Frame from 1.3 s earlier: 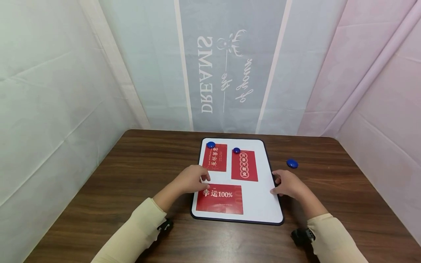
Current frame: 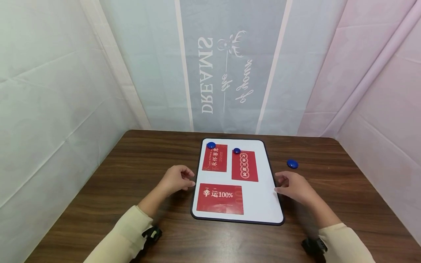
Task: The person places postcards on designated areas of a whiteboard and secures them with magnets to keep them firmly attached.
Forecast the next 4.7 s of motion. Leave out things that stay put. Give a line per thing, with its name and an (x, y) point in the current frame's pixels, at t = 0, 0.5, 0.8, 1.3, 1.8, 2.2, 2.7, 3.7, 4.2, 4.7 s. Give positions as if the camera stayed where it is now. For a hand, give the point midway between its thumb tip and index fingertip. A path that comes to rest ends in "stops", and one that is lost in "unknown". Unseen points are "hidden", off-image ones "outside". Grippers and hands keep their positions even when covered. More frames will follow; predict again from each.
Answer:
round blue magnet: (292, 164) (292, 164) (292, 164) (292, 164) (292, 164) (292, 164) (292, 163) (290, 163) (287, 165) (283, 165)
right hand: (280, 185) (288, 179) (295, 176) (304, 171) (305, 166) (299, 165) (294, 164) (292, 165) (289, 167) (285, 167)

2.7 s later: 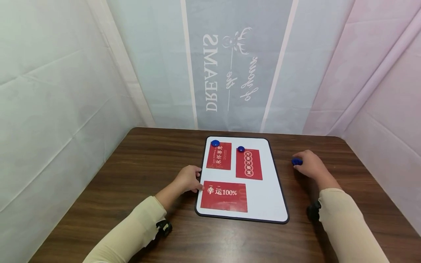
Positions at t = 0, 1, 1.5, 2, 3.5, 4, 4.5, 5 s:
round blue magnet: (297, 161) (295, 162) (292, 164) (288, 163) (263, 167) (255, 171) (246, 177) (236, 180)
right hand: (299, 163) (297, 163) (294, 166) (289, 166) (263, 172) (255, 176) (245, 182) (235, 186)

